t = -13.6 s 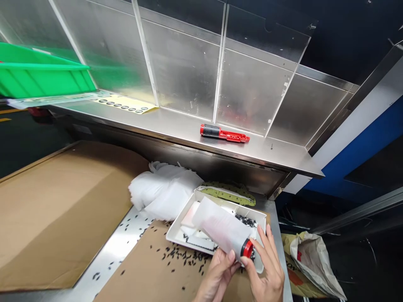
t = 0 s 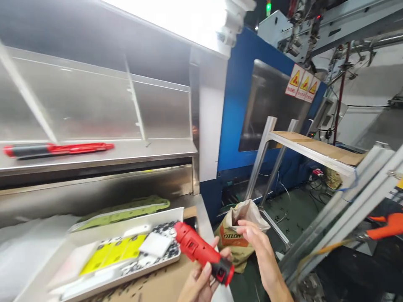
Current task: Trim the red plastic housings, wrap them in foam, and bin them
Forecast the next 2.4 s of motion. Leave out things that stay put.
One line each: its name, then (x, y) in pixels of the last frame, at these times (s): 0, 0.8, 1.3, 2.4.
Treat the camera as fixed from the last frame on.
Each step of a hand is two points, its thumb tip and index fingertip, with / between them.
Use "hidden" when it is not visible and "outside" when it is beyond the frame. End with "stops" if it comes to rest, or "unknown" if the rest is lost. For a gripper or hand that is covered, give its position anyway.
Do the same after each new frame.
red housing with black grip: (203, 253) (63, 265) (71, 266) (75, 233)
left hand: (198, 257)/(205, 238) (85, 258)/(101, 244) (108, 240)/(109, 238) (97, 231)/(92, 228)
right hand: (245, 231)/(233, 234) (98, 254)/(103, 255) (115, 240)/(111, 246) (147, 276)/(138, 278)

